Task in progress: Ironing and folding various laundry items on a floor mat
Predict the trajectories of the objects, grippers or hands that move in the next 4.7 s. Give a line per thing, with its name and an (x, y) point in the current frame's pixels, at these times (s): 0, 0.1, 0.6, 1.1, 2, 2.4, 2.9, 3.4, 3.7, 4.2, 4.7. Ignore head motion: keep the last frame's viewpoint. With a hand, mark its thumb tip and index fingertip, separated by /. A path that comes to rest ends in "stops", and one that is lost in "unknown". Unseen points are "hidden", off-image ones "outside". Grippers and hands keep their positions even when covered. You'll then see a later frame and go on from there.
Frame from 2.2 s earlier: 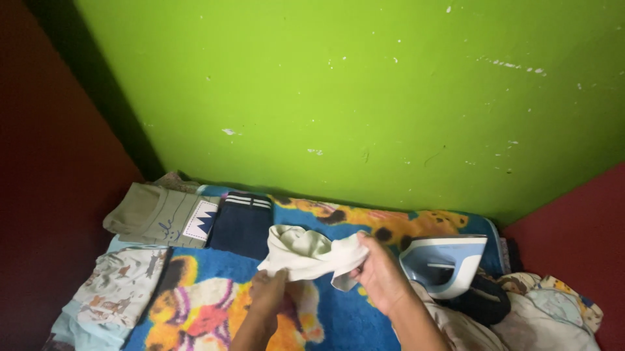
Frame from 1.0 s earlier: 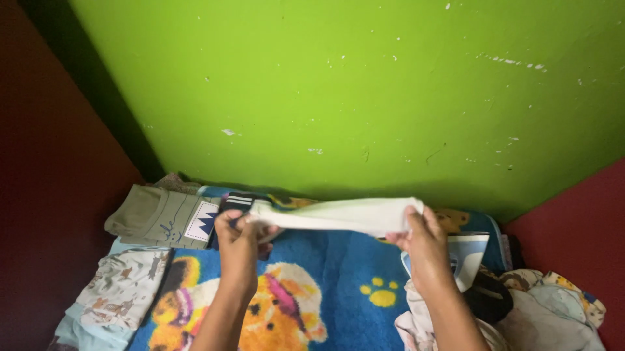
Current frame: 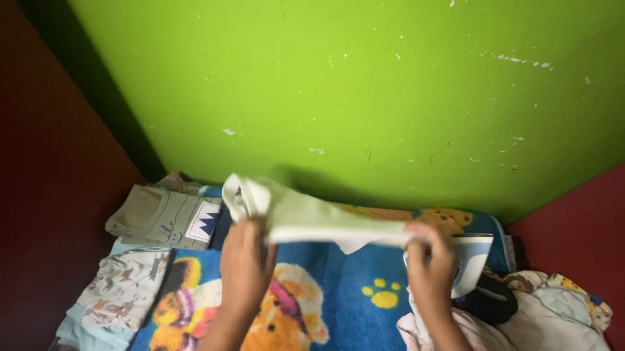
white sleeveless top: (314, 218) (310, 247) (312, 284) (313, 296) (308, 298) (319, 296) (320, 291) (320, 287) (315, 289) stops
folded navy garment with white stripes: (223, 224) (223, 224) (223, 224) (223, 224) (223, 224) (223, 224) (223, 224) (223, 224) (223, 224) (250, 211) (250, 209)
left hand: (272, 243)/(263, 225) (270, 283)/(264, 265) (257, 322)/(258, 306) (263, 341)/(262, 333) (247, 259)/(242, 254) (275, 258)/(275, 238) (282, 250)/(283, 236) (273, 248)/(280, 228) (249, 250)/(224, 244) (245, 232)/(239, 215) (278, 265)/(269, 247)
right hand: (415, 239)/(410, 229) (401, 269)/(399, 266) (373, 321)/(394, 317) (387, 345)/(388, 337) (362, 255)/(361, 259) (368, 260)/(366, 261) (384, 247)/(382, 241) (374, 254)/(383, 232) (369, 279)/(392, 260) (366, 284)/(380, 264) (364, 283)/(373, 263)

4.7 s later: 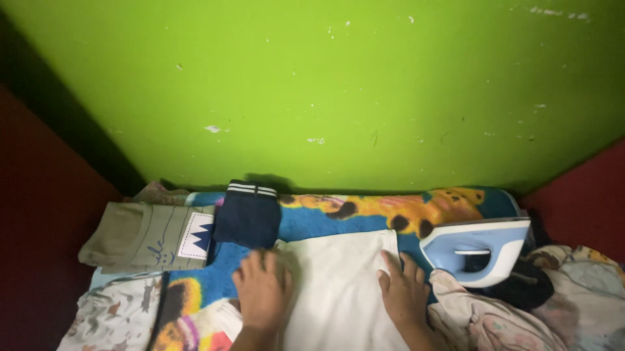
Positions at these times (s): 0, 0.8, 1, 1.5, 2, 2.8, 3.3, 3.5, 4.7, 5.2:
white sleeveless top: (330, 292) (330, 292) (323, 296) (323, 296) (321, 296) (321, 300) (321, 300) (321, 300) (315, 298) (314, 292)
left hand: (288, 272)/(275, 253) (284, 303)/(255, 273) (260, 293)/(224, 285) (251, 286)/(241, 285) (239, 283)/(234, 281) (295, 306)/(283, 271) (289, 335)/(274, 297) outside/(280, 342) (271, 306)/(265, 302) (288, 302)/(281, 288)
right hand: (378, 275)/(384, 253) (360, 299)/(368, 269) (360, 298)/(367, 269) (362, 298)/(369, 269) (363, 298)/(370, 269) (352, 298)/(359, 263) (379, 308)/(382, 274) (388, 349)/(381, 322) (402, 286)/(406, 279) (388, 282)/(397, 272)

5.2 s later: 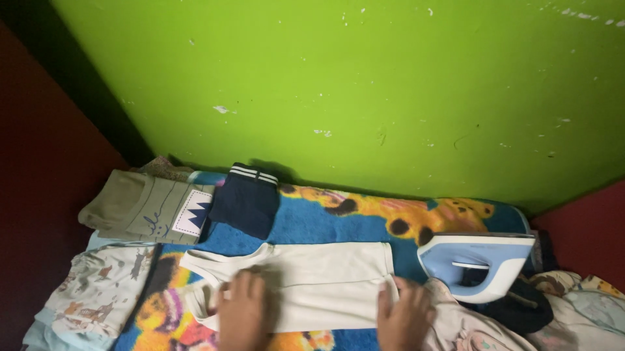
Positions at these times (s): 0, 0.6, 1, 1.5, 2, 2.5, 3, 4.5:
white sleeveless top: (301, 288) (300, 284) (299, 286) (299, 286) (300, 286) (304, 288) (299, 305) (295, 294)
left hand: (274, 294)/(268, 279) (266, 276)/(264, 245) (262, 262)/(269, 232) (308, 324)/(311, 293) (287, 282)/(280, 253) (282, 263)/(277, 250) (284, 322)/(268, 292) (309, 275)/(330, 277)
right hand: (378, 289)/(388, 280) (361, 265)/(369, 239) (358, 254)/(361, 230) (384, 278)/(386, 262) (355, 278)/(363, 250) (370, 261)/(372, 252) (366, 320)/(372, 303) (346, 280)/(356, 266)

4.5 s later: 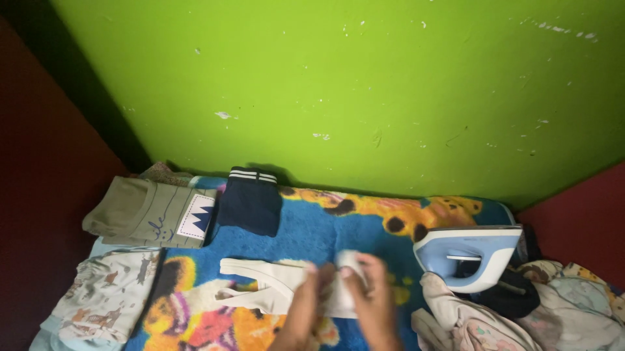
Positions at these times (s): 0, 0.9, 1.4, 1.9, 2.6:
white sleeveless top: (298, 289) (271, 281) (279, 283) (269, 274) (257, 246)
left hand: (311, 269)/(331, 271) (239, 267)/(218, 250) (266, 284)/(249, 258) (245, 265)/(265, 294) (223, 228)/(240, 218)
right hand: (347, 273)/(356, 260) (291, 296)/(296, 266) (316, 288)/(328, 261) (299, 264)/(306, 242) (306, 285)/(302, 277)

